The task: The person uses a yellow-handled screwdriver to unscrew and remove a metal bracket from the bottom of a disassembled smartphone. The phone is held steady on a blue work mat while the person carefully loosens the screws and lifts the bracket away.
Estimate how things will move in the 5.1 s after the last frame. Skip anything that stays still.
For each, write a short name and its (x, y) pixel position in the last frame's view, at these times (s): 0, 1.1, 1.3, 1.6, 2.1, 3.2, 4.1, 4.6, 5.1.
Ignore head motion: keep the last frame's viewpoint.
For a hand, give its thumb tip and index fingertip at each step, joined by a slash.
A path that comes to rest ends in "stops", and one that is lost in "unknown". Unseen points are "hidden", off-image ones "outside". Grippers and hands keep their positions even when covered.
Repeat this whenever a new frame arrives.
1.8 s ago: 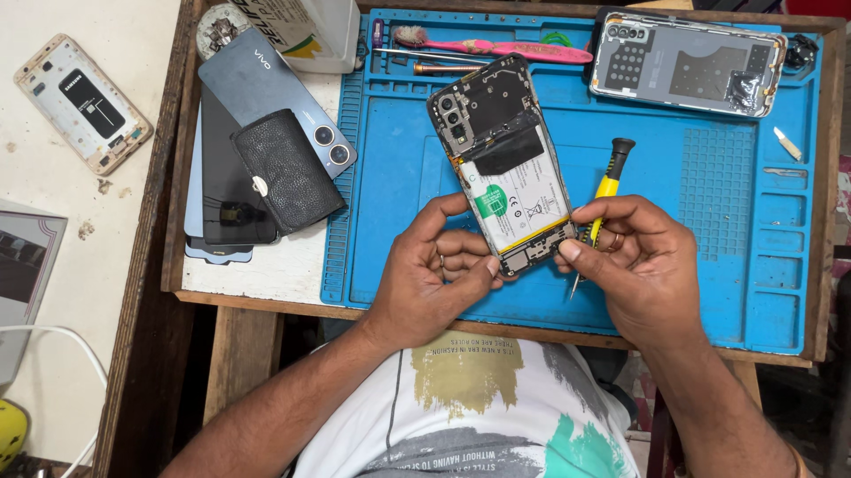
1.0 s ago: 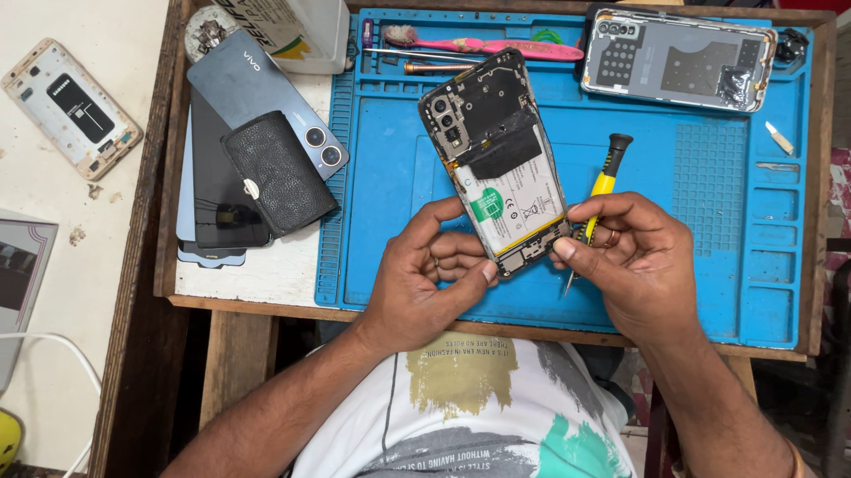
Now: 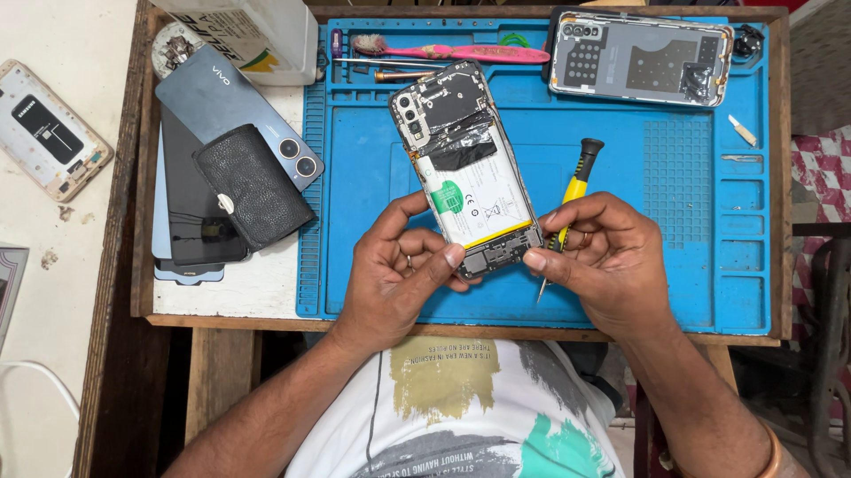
disassembled smartphone with exposed battery: (467, 169) (501, 195) (500, 193) (482, 204) (482, 215) (486, 223) (484, 221) (487, 228) (498, 263)
yellow and black screwdriver: (572, 202) (584, 191) (587, 197) (569, 211) (563, 202) (565, 199) (564, 192) (578, 188) (599, 172)
left hand: (455, 251)/(447, 198) (481, 268)/(482, 212) (473, 266)/(466, 196) (460, 261)/(454, 195) (455, 258)/(456, 195) (458, 267)/(456, 201) (454, 262)/(450, 197) (452, 264)/(455, 198) (449, 262)/(473, 229)
right hand: (537, 256)/(552, 225) (562, 246)/(570, 217) (556, 263)/(574, 232) (537, 282)/(561, 248) (539, 262)/(548, 231) (546, 240)/(543, 222) (519, 265)/(533, 210) (541, 249)/(548, 202) (583, 212)/(579, 195)

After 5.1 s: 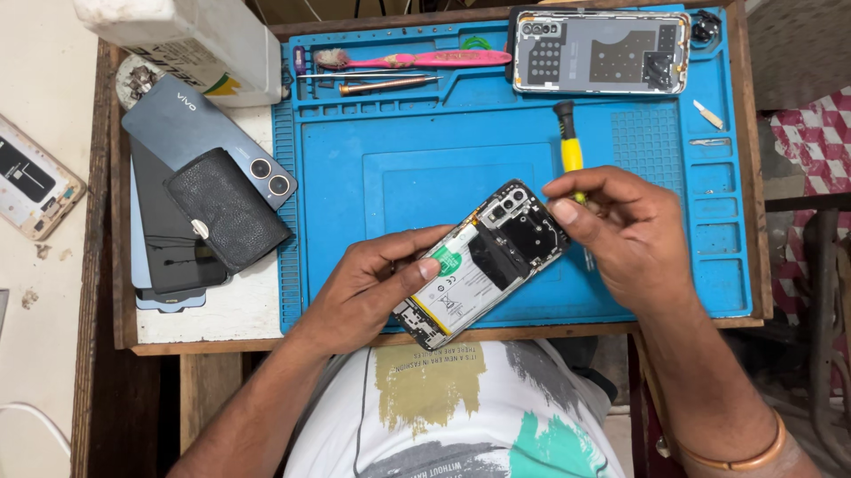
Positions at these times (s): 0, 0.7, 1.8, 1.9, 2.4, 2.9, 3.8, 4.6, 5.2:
disassembled smartphone with exposed battery: (481, 264) (470, 240) (484, 258) (489, 262) (480, 268) (477, 268) stops
yellow and black screwdriver: (573, 166) (551, 195) (561, 166) (548, 175) (560, 163) (602, 151) (604, 158) (566, 169) (558, 175)
left hand: (432, 267)/(455, 232) (436, 269)/(447, 224) (449, 295)/(459, 244) (460, 299)/(466, 247) (482, 214)/(485, 183) (474, 206)/(471, 193) (479, 210)/(471, 195) (474, 212)/(459, 205) (474, 214)/(456, 208)
right hand: (561, 207)/(556, 190) (508, 237)/(519, 212) (528, 213)/(529, 194) (532, 213)/(525, 208) (539, 205)/(530, 190) (575, 188)/(641, 106) (580, 190)/(687, 109) (550, 199)/(621, 122) (541, 206)/(608, 130)

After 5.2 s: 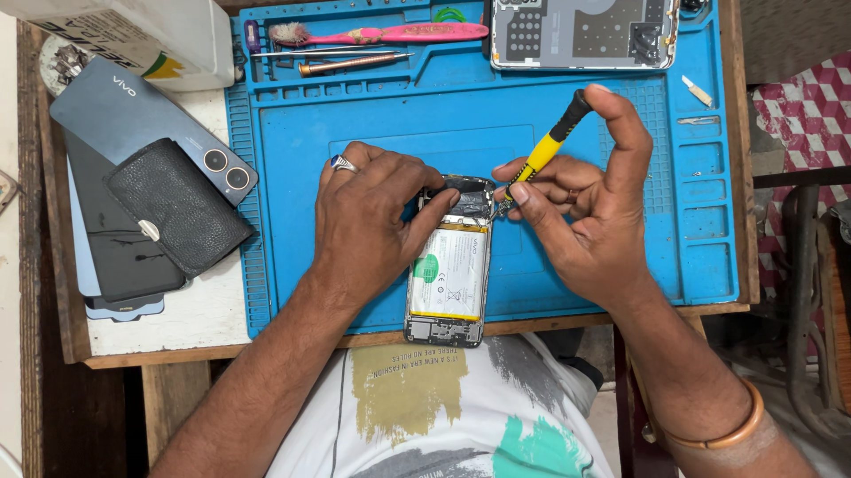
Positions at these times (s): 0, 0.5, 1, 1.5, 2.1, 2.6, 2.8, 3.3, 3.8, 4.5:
yellow and black screwdriver: (540, 157) (525, 184) (520, 185) (520, 193) (536, 185) (531, 185) (533, 179) (525, 183) (531, 176) (523, 176)
right hand: (523, 189)/(592, 107) (493, 212)/(561, 152) (498, 219)/(558, 141) (504, 218)/(557, 151) (505, 203)/(587, 147) (496, 204)/(577, 151) (506, 200)/(578, 137) (492, 207)/(563, 132) (497, 207)/(567, 122) (507, 210)/(558, 122)

